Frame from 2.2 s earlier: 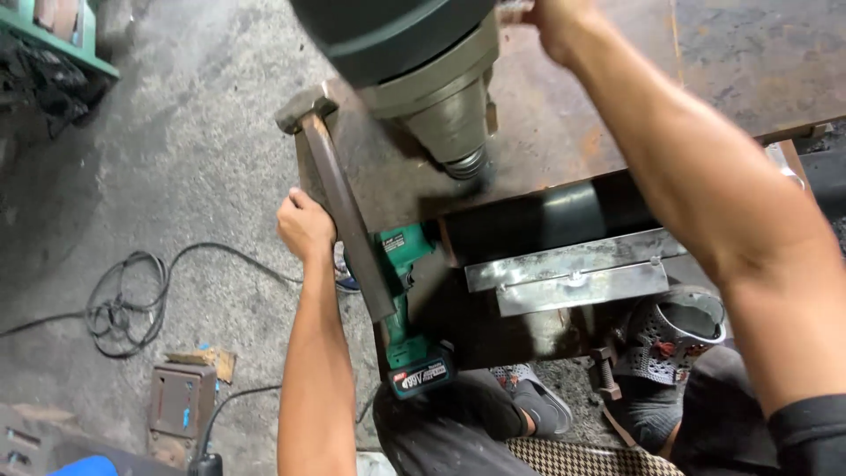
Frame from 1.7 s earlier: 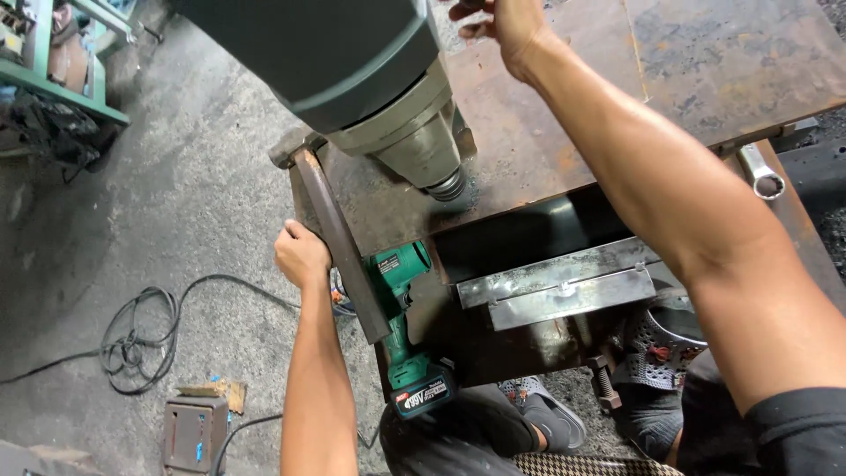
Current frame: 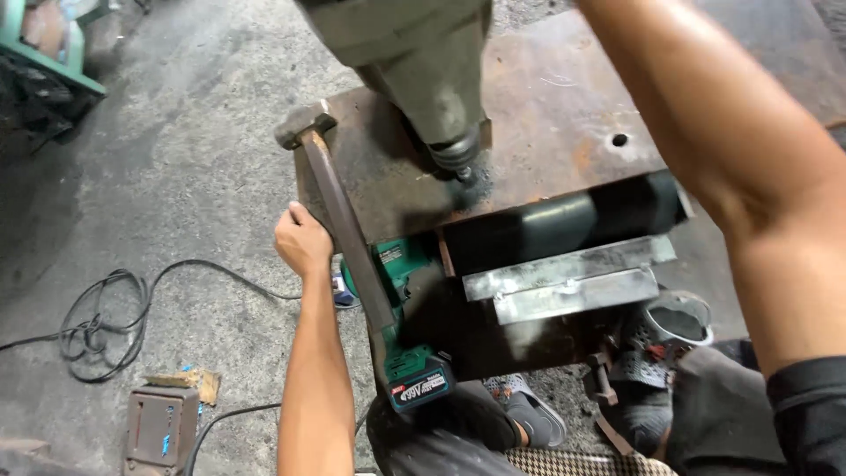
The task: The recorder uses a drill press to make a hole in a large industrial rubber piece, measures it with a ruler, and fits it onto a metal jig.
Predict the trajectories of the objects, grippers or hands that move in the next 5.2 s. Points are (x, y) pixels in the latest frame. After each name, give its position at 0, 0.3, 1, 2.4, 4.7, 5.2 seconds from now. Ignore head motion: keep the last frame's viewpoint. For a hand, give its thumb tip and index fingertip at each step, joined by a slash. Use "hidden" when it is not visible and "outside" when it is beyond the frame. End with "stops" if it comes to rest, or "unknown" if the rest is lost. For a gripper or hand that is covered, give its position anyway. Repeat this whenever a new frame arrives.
long-handled sledge hammer: (341, 218) (341, 218) (341, 218) (293, 314) hidden outside
drill press feed handle with black grips: hidden hidden hidden outside (460, 26) hidden
left hand: (293, 202)/(302, 214) (292, 206)/(300, 217) (289, 216)/(300, 231) (301, 246)/(291, 253) unknown

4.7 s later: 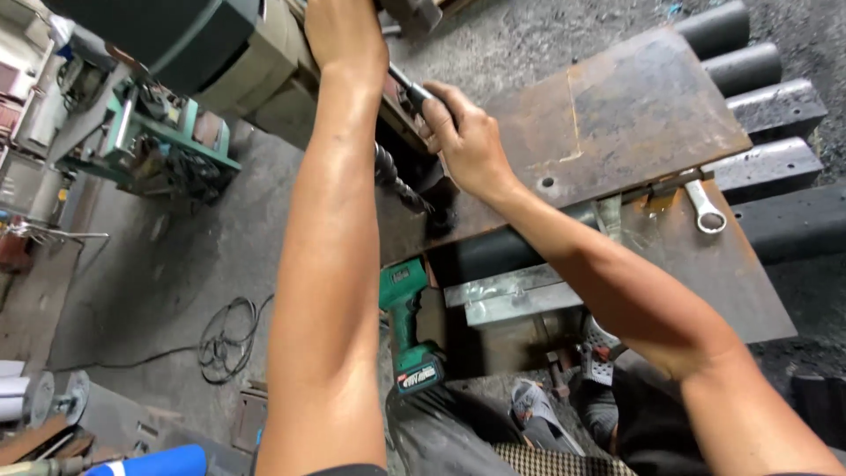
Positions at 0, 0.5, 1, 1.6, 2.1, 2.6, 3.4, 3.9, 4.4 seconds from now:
green cordless blower: (406, 321) (406, 321) (416, 308) (368, 283) (439, 294) (490, 369) (579, 384) (395, 347) (419, 295)
right hand: (430, 102)/(427, 85) (574, 217)/(579, 205) outside/(649, 411) (653, 455)/(612, 375) (617, 437)/(582, 372) (715, 468)/(663, 371) outside/(723, 388) unknown

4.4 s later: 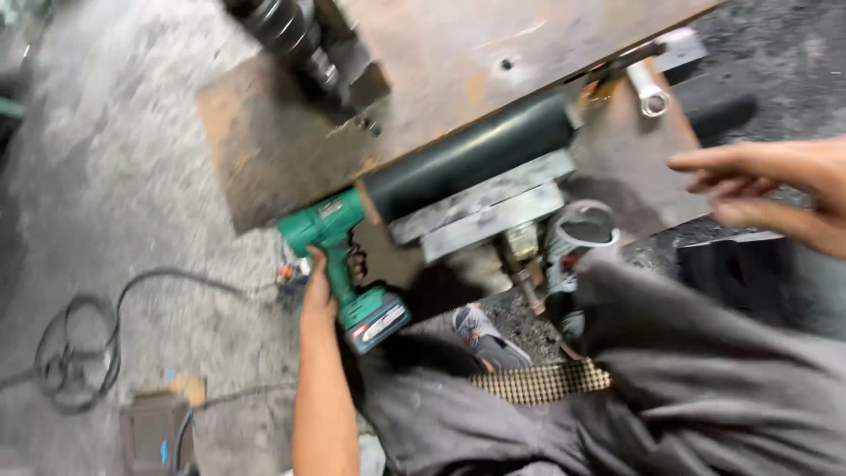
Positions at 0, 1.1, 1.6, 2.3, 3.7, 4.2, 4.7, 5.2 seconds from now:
green cordless blower: (337, 264) (358, 235) stops
large silver combination wrench: (645, 85) (773, 173) (824, 100) (724, 62) (819, 74) (811, 10) (776, 64) (655, 66)
long threaded clamp bolt: (624, 61) (624, 61) (624, 61) (712, 42) outside (716, 7) outside (614, 55)
left hand: (308, 244)/(350, 244) (345, 258)/(308, 256) (451, 281)/(435, 269) (555, 158)/(541, 144) (573, 132)/(556, 126) (575, 132)/(559, 125) (575, 130)/(561, 122) (587, 105)/(563, 103)
right hand: (716, 212)/(678, 160) (774, 276)/(772, 295) outside (735, 108)/(749, 106) (830, 90)/(839, 114) (807, 7)/(845, 30) (783, 95)/(805, 94) (659, 74)/(649, 53)

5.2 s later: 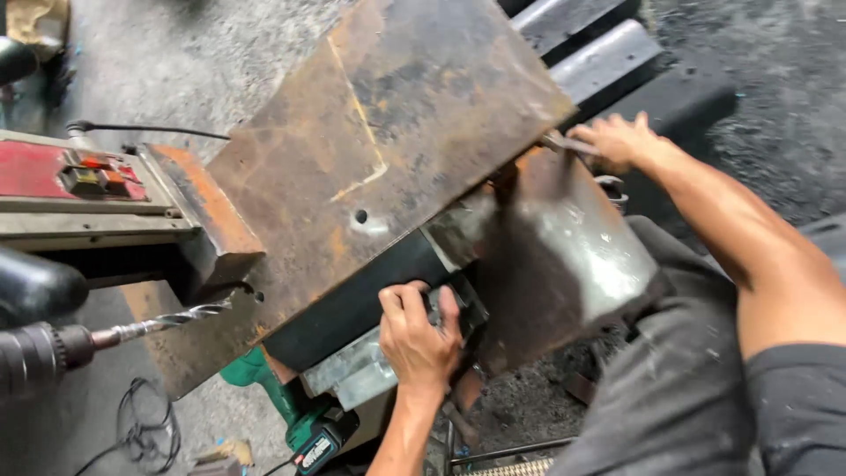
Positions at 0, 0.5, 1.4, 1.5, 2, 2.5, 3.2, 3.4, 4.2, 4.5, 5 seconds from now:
large silver combination wrench: (584, 149) (632, 59) (504, 202) (598, 209) (670, 312) (514, 323) (452, 390) stops
square steel plate with welded block: (456, 235) (456, 235) (456, 235) (456, 235) (456, 235) (456, 235) (456, 235) (456, 235) (449, 238) (451, 262) (446, 320)
long threaded clamp bolt: (529, 156) (550, 155) (526, 171) (516, 169) (500, 169) (500, 169) (480, 148) (485, 149) (501, 183) stops
left hand: (445, 288)/(423, 286) (437, 289)/(419, 288) (432, 290)/(418, 295) (434, 289)/(419, 293) (431, 282)/(415, 289) (423, 285)/(411, 290) (413, 279)/(401, 287) (418, 281)/(408, 288) (418, 290)/(411, 294) (403, 290)/(405, 292) (397, 283)/(402, 290)
right hand: (591, 156)/(578, 135) (789, 101)/(788, 95) (682, 138)/(690, 111) (704, 239)/(721, 214) (734, 265)/(744, 243) (571, 191)/(587, 185) (491, 112)/(490, 113) (505, 123)/(498, 120) (464, 233)/(471, 193) (477, 246)/(474, 210) (495, 215)/(547, 195)

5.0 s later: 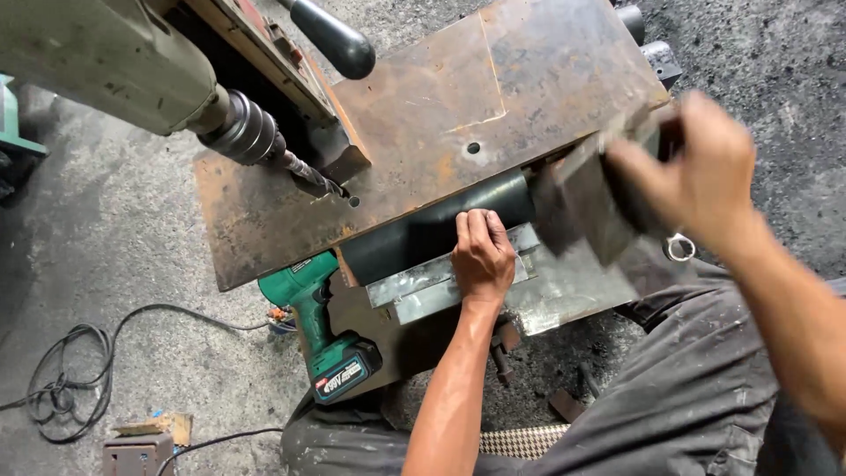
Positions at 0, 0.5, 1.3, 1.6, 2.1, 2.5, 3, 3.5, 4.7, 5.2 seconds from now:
large silver combination wrench: (671, 238) (671, 238) (671, 238) (671, 238) (671, 238) (671, 238) (646, 233) (672, 394) hidden hidden
square steel plate with welded block: (608, 185) (591, 54) stops
long threaded clamp bolt: (593, 141) (593, 141) (603, 146) (612, 149) (602, 152) (603, 155) (594, 174) stops
rusty hex-head clamp bolt: (501, 361) (501, 361) (501, 361) (501, 361) (501, 361) (501, 361) (501, 361) (501, 361) (472, 383) (478, 385)
left hand: (490, 212)/(488, 222) (491, 216)/(488, 224) (496, 216)/(489, 226) (498, 218)/(491, 228) (495, 216)/(487, 224) (496, 219)/(490, 227) (460, 282)/(465, 283) (467, 364)/(485, 362) (475, 384)/(513, 406) (486, 396)/(517, 417)
right hand: (614, 144)/(659, 134) (658, 21)/(654, 12) (640, 119)/(638, 137) (663, 134)/(657, 156) (651, 141)/(647, 135) (661, 149)/(667, 121) (662, 229)/(673, 223) (730, 423)/(734, 412) unknown

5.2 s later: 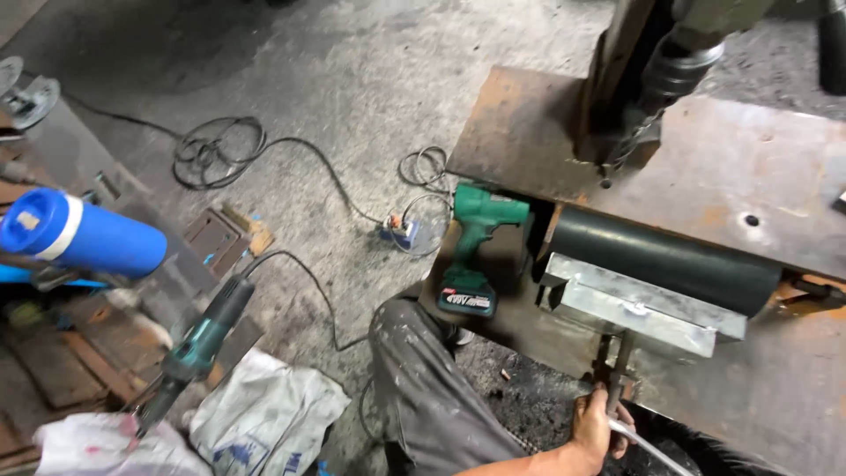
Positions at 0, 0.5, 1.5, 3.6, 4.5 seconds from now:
large silver combination wrench: hidden (590, 410) hidden hidden outside
rusty hex-head clamp bolt: (617, 373) (651, 366) (660, 323) (682, 331) (737, 351)
left hand: (599, 386)/(626, 421) (631, 374)/(650, 396) (615, 332)/(655, 350) (623, 327)/(650, 342) (622, 338)/(657, 349)

